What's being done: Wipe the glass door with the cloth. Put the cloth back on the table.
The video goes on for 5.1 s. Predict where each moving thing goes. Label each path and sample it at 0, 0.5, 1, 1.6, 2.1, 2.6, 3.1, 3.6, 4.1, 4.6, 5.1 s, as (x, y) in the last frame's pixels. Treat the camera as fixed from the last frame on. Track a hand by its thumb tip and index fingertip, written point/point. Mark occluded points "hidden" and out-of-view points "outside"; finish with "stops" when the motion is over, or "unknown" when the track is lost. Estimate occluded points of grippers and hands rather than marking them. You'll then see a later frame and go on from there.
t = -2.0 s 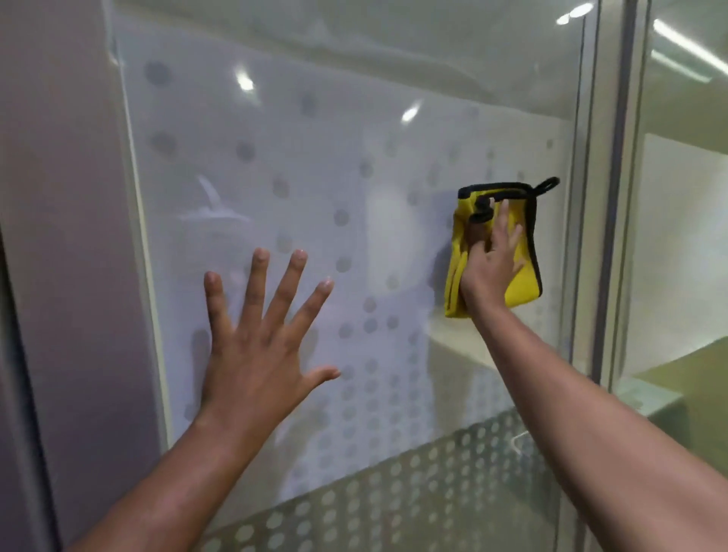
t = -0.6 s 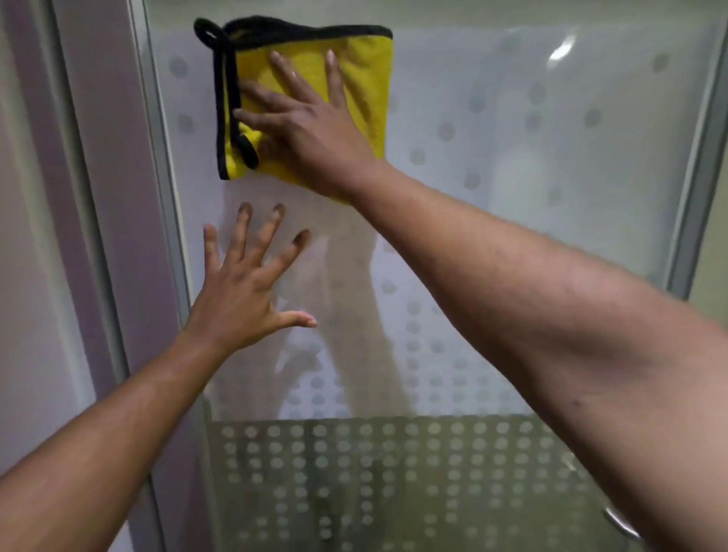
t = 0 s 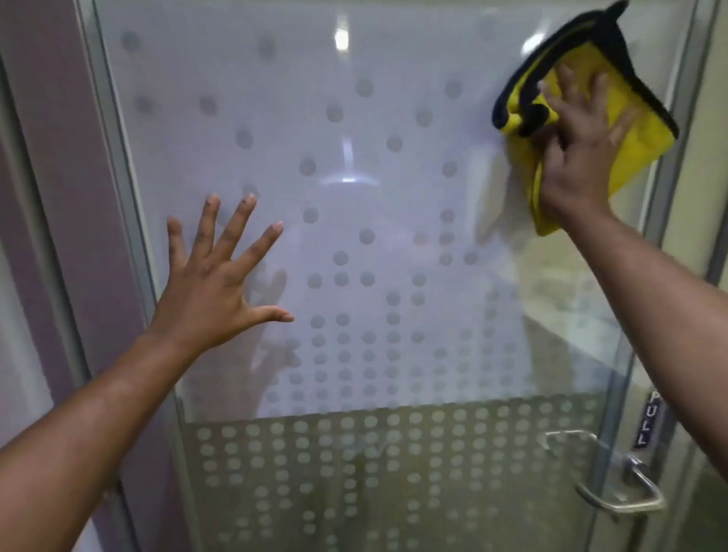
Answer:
yellow cloth with black trim: (586, 120) (363, 246) (551, 327) (262, 403) outside outside hidden hidden hidden outside hidden
left hand: (293, 317)/(275, 222) (293, 316)/(275, 222) (293, 316)/(275, 223) (289, 316)/(274, 221) (270, 364)/(296, 346) outside unknown
right hand: (552, 147)/(541, 91) (333, 280)/(312, 244) (518, 338)/(543, 286) (237, 431)/(228, 391) (373, 526)/(352, 476) outside unknown

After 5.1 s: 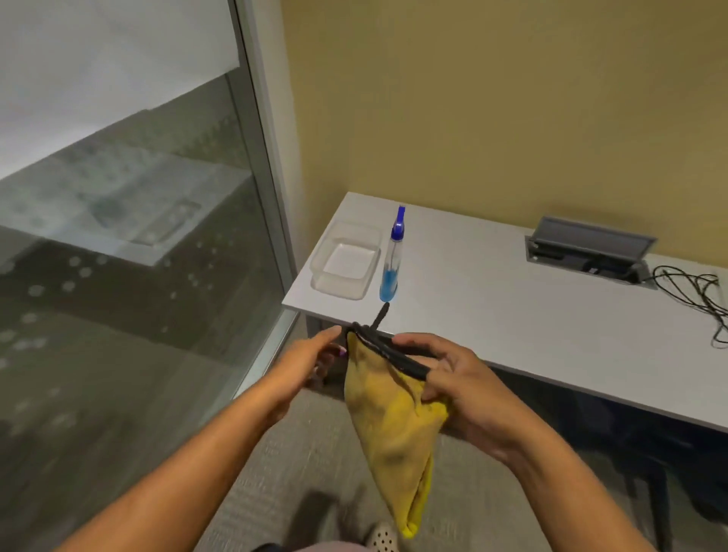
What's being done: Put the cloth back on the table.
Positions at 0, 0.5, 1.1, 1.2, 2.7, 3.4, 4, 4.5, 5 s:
yellow cloth with black trim: (392, 415) (387, 316) (345, 209) (342, 196) (349, 194) (349, 212) stops
clear spray bottle with blue nozzle: (394, 257) (394, 257) (394, 257) (394, 257) (394, 257) (394, 257) (394, 257) (408, 258) (349, 248)
left hand: (341, 317)/(356, 351) (354, 287)/(377, 303) (318, 193)/(343, 213) (322, 184)/(343, 204) (330, 199)/(323, 207) (334, 223)/(327, 228) (334, 222)/(320, 227) (319, 250)/(315, 250) (319, 251)/(313, 254)
right hand: (428, 399)/(391, 349) (422, 284)/(406, 299) (401, 200)/(381, 210) (391, 190)/(371, 196) (366, 214)/(376, 214) (366, 221)/(360, 214) (378, 267)/(391, 243) (398, 247)/(395, 230) (343, 237)/(341, 220)

